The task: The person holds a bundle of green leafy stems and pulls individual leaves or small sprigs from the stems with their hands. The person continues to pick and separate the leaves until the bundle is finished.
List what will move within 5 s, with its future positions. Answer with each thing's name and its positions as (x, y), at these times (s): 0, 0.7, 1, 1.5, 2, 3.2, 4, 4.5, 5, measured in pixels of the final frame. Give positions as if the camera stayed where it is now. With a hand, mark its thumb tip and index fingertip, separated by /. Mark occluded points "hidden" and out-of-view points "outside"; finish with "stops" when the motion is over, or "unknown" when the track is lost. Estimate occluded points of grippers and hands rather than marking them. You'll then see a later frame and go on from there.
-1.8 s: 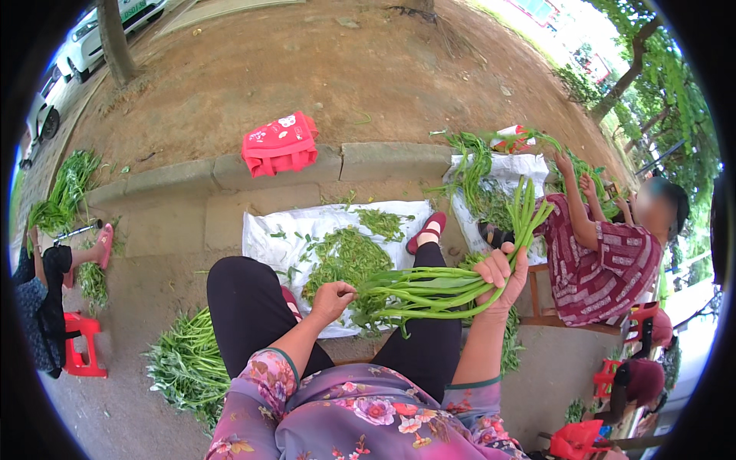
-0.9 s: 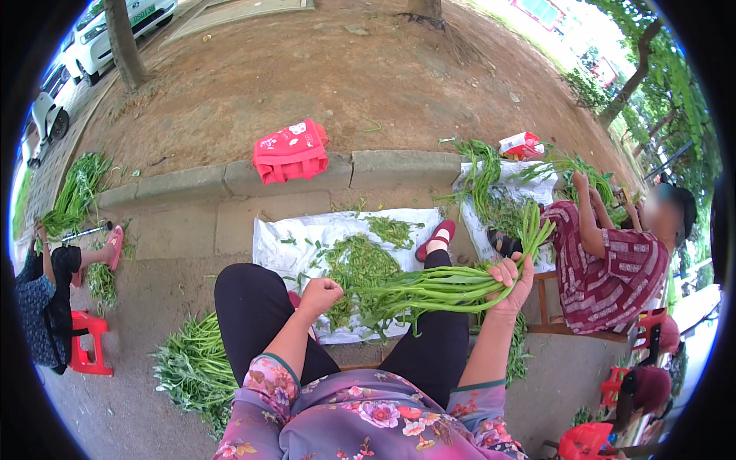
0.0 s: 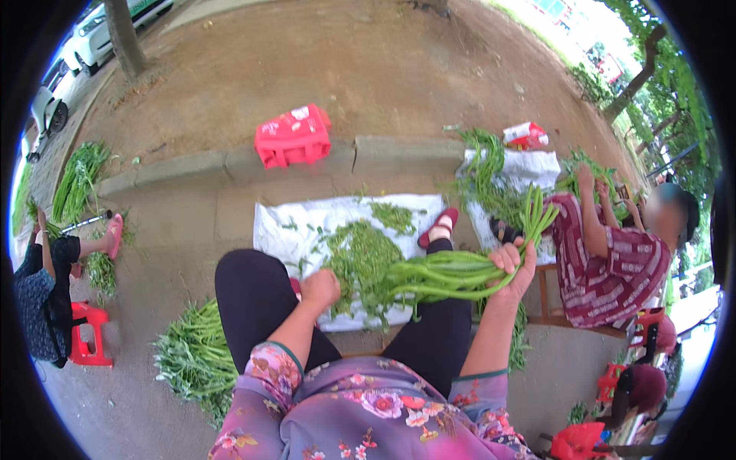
left hand: (334, 282)/(332, 283) (356, 281)/(357, 254) (365, 286)/(367, 278) (355, 285)/(355, 285) (349, 282)/(352, 280) (342, 276)/(342, 273) (373, 286)/(371, 283) (361, 276)/(362, 274) (360, 275)/(360, 275)

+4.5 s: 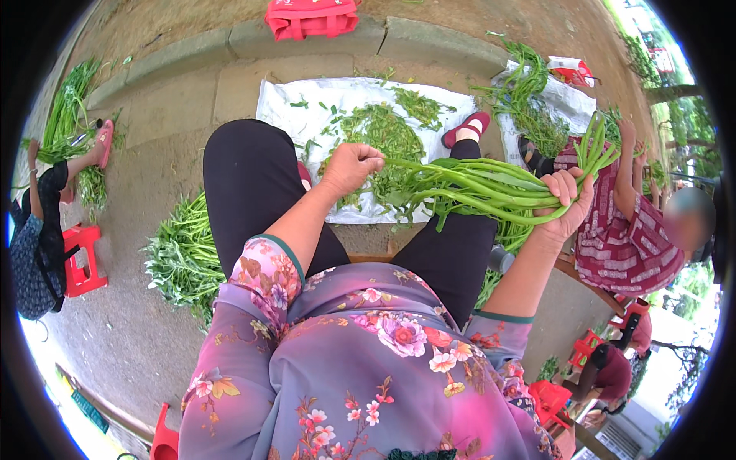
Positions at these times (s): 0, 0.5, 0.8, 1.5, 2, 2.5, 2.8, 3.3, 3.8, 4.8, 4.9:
bundle of green leafy stems: (498, 188) (500, 189) (496, 188) (515, 180) (504, 180) (505, 186) (503, 188) (509, 189) (509, 192) (496, 203) (496, 201)
left hand: (379, 163)/(380, 161) (378, 161)/(378, 162) (376, 165)/(376, 169) (502, 219)/(504, 191) outside (398, 176)/(395, 178) (414, 185)/(412, 176) (384, 177)/(389, 185) (378, 187)/(383, 185) (389, 180)/(391, 173) (387, 177)/(388, 174)

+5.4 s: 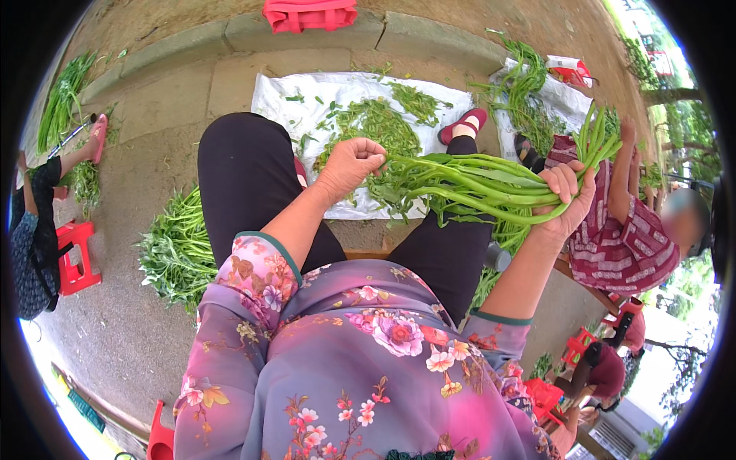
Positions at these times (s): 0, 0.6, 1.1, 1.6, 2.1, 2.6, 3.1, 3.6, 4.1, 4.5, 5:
bundle of green leafy stems: (500, 187) (506, 186) (498, 182) (504, 183) (498, 183) (493, 181) (498, 149) (491, 122) (511, 114) (500, 102) (505, 99)
left hand: (382, 158)/(384, 156) (384, 151)/(384, 151) (371, 144)/(369, 149) (347, 134)/(346, 135) (389, 160)/(386, 134) (388, 162)/(387, 162) (372, 123)/(369, 121) (360, 118)/(365, 106) (367, 99)/(367, 97) (374, 91)/(374, 94) (371, 98)/(369, 100)
right hand: (592, 171)/(583, 169) (600, 180)/(591, 179) (594, 173)/(584, 172) (598, 177)/(590, 175) (593, 168)/(584, 167) (588, 163)/(579, 163) (571, 130)/(560, 129) (568, 96)/(557, 96) (578, 88)/(567, 86) (559, 79)/(549, 76) (559, 83)/(553, 80)

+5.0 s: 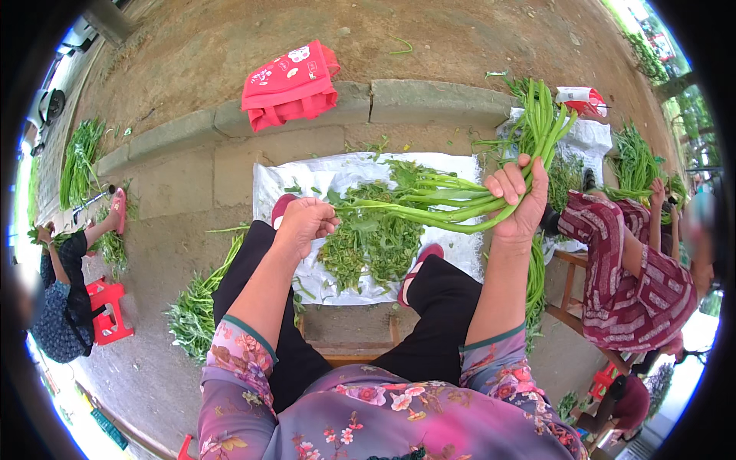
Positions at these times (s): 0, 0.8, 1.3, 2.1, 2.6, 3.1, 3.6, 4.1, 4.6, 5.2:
bundle of green leafy stems: (469, 200) (488, 225) (454, 204) (456, 205) (460, 206) (464, 206) (460, 206) (440, 210) (456, 205) (455, 209)
left hand: (333, 211)/(332, 213) (356, 237)/(351, 234) (362, 217)/(357, 200) (351, 217)/(348, 218) (342, 214)/(342, 214) (334, 206)/(336, 209) (350, 217)/(349, 203) (353, 219)/(351, 211) (353, 217)/(352, 214) (350, 218)/(352, 219)
right hand: (540, 161)/(530, 162) (570, 186)/(559, 188) (533, 150)/(522, 155) (532, 155)/(520, 159) (534, 158)/(524, 163) (540, 158)/(529, 163) (534, 158)/(522, 161) (511, 152)/(500, 159) (528, 156)/(517, 160) (529, 157)/(518, 163)

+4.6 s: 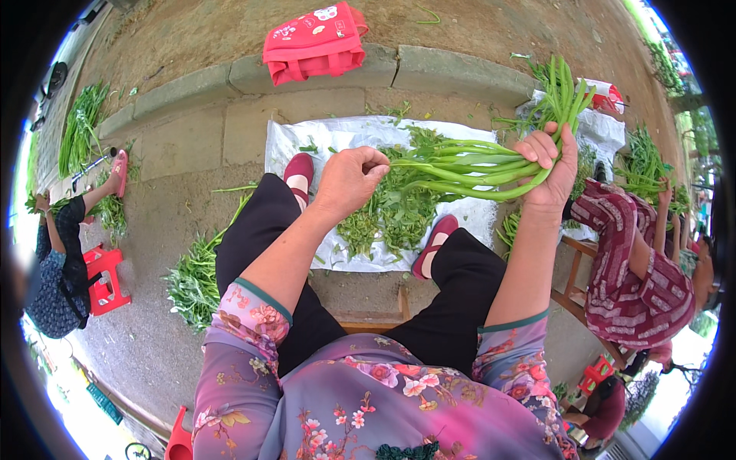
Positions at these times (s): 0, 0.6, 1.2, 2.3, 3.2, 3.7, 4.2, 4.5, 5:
bundle of green leafy stems: (495, 166) (494, 169) (491, 172) stops
left hand: (384, 170)/(383, 166) (382, 169)/(382, 171) (387, 176)/(385, 165) (388, 176)/(387, 176) (378, 166)/(376, 161) (394, 176)/(392, 172) (394, 180)/(391, 178) (391, 175)/(391, 177) (382, 167)/(384, 166)

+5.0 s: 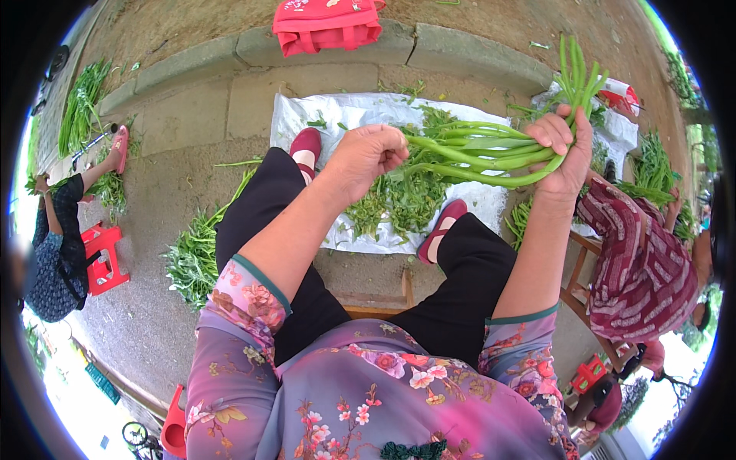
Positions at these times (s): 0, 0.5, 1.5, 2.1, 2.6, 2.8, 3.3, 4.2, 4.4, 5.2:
bundle of green leafy stems: (506, 152) (511, 153) (492, 155) (496, 154) (515, 149) (523, 148) (516, 147) (520, 148) (524, 147) (541, 153)
left hand: (399, 139)/(401, 138) (406, 168)/(395, 161) (414, 171)/(412, 168) (414, 168)/(411, 166) (402, 149)/(398, 151) (402, 156)/(398, 153) (415, 154)/(415, 141) (414, 143)/(420, 156) (410, 138)/(416, 155) (390, 154)/(383, 157)
right hand: (582, 112)/(573, 114) (586, 113)/(576, 114) (557, 98)/(546, 102) (565, 103)/(555, 106) (599, 124)/(590, 123) (613, 136)/(605, 134) (603, 125)/(594, 123) (601, 127)/(593, 127) (604, 130)/(596, 129) (613, 145)/(605, 143)

